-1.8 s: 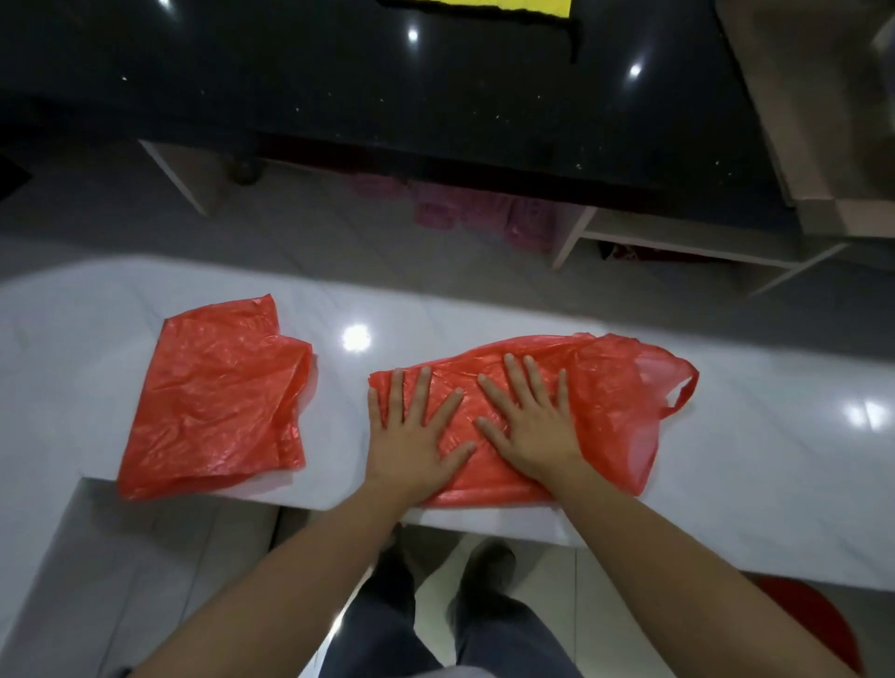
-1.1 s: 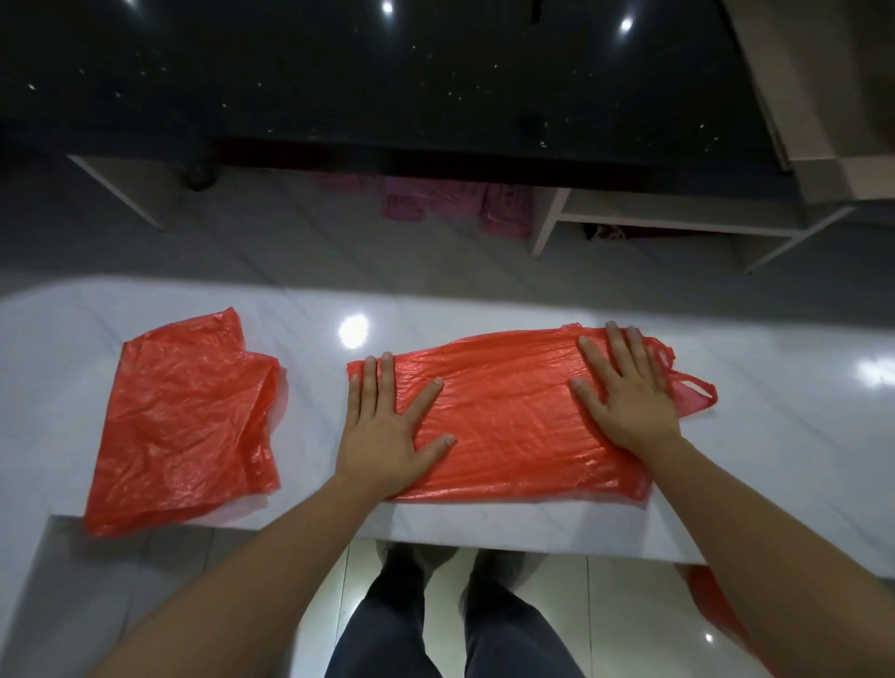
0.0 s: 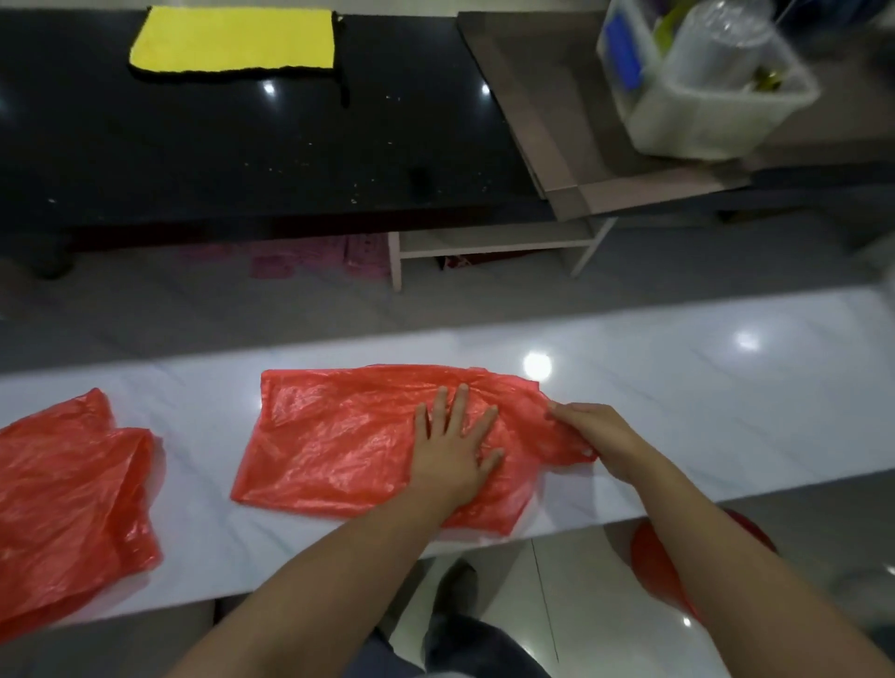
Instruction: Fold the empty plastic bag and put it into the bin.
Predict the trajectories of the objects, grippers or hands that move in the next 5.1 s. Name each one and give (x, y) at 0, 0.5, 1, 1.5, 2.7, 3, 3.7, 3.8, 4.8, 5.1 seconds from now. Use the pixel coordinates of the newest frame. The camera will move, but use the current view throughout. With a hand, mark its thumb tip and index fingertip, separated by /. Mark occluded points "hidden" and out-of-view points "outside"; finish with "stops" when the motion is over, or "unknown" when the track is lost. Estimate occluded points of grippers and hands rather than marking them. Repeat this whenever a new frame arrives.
red plastic bag: (403, 442) (430, 466) (397, 486) (387, 489) (378, 462) (378, 463) (364, 469) (367, 467) (315, 479) (337, 468)
left hand: (503, 443)/(490, 398) (492, 446)/(486, 407) (383, 450)/(390, 449) (367, 476)/(347, 428) (361, 505)/(343, 452) (364, 504)/(342, 449) (395, 464)/(381, 409) (424, 454)/(415, 396) (403, 450)/(397, 406) (392, 440)/(397, 400)
right hand: (548, 405)/(548, 428) (589, 373)/(543, 378) (451, 439)/(466, 396) (412, 453)/(422, 403) (377, 477)/(388, 423) (376, 477)/(386, 422) (464, 453)/(463, 441) (494, 438)/(487, 434) (437, 421)/(447, 424) (433, 426)/(434, 433)

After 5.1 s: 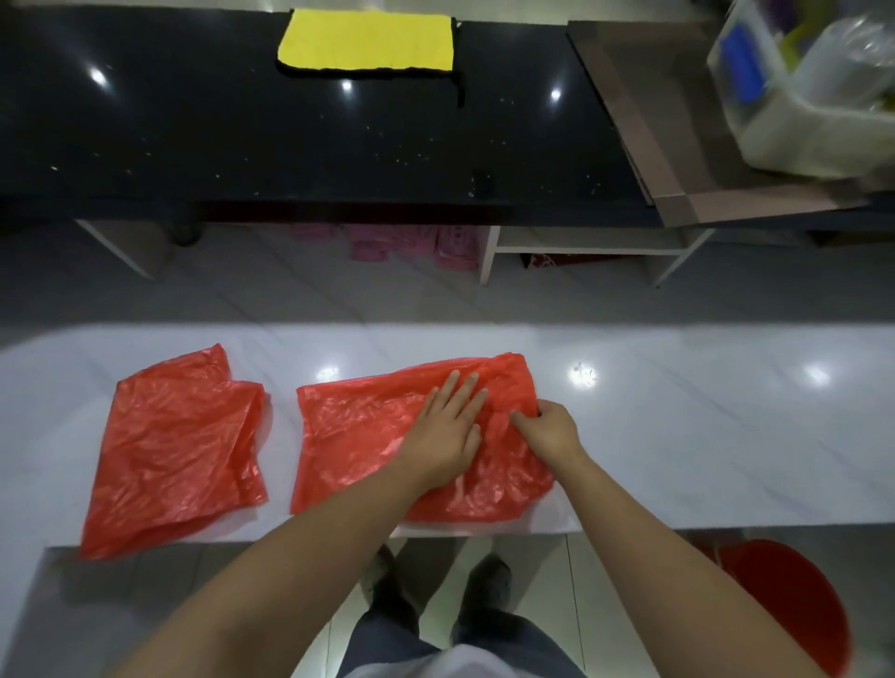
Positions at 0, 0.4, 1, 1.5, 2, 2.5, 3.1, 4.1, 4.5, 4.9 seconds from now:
red plastic bag: (422, 440) (494, 424) (461, 432) (469, 437) (459, 417) (447, 413) (440, 402) (439, 404) (440, 404) (440, 393)
left hand: (477, 421)/(481, 385) (444, 445)/(434, 399) (394, 413)/(407, 399) (442, 487)/(446, 468) (413, 441)/(427, 423) (393, 441)/(382, 429) (379, 462)/(374, 468) (430, 415)/(414, 376) (418, 407)/(415, 375) (424, 392)/(417, 359)
right hand: (513, 413)/(514, 420) (574, 382)/(569, 367) (427, 429)/(432, 394) (454, 420)/(442, 409) (478, 442)/(478, 423) (447, 441)/(448, 403) (437, 430)/(446, 387) (436, 399)/(440, 361) (462, 388)/(464, 371) (441, 382)/(441, 350)

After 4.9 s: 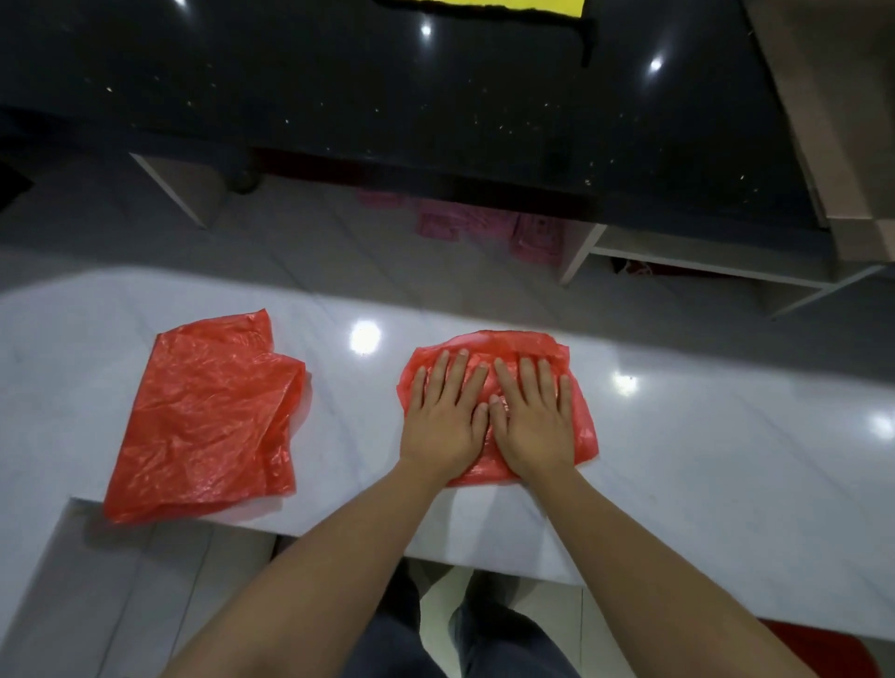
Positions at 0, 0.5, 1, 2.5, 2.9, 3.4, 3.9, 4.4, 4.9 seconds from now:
red plastic bag: (496, 405) (493, 427) (491, 428) (490, 453) (446, 492) (433, 442) (116, 371) (208, 408) (225, 405)
left hand: (480, 402)/(476, 362) (475, 425)/(481, 385) (477, 410)/(476, 370) (476, 480)/(469, 433) (457, 610)/(427, 519) (385, 526)/(405, 475) (135, 447)/(155, 392) (251, 478)/(253, 433) (158, 370)/(129, 332)
right hand: (500, 395)/(505, 357) (499, 396)/(506, 360) (501, 411)/(507, 369) (497, 493)/(501, 446) (475, 610)/(451, 516) (463, 496)/(437, 451) (228, 350)/(173, 300) (278, 418)/(248, 376) (257, 409)/(282, 357)

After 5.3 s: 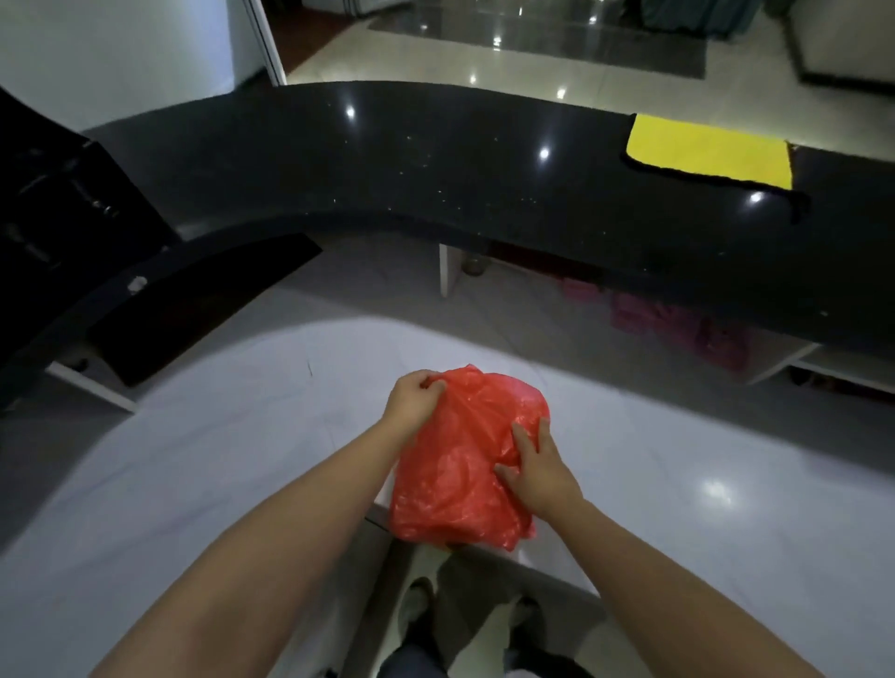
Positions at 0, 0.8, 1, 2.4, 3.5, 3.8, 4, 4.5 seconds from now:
red plastic bag: (473, 440) (464, 459) (471, 458) outside outside outside outside outside
red plastic bag: (454, 496) (457, 512) (457, 505) outside outside outside outside outside
left hand: (440, 384)/(449, 382) (425, 445)/(416, 442) (436, 435)/(440, 421) outside outside outside outside outside
right hand: (491, 463)/(516, 419) (488, 444)/(530, 434) (494, 449)/(519, 446) outside outside outside outside outside

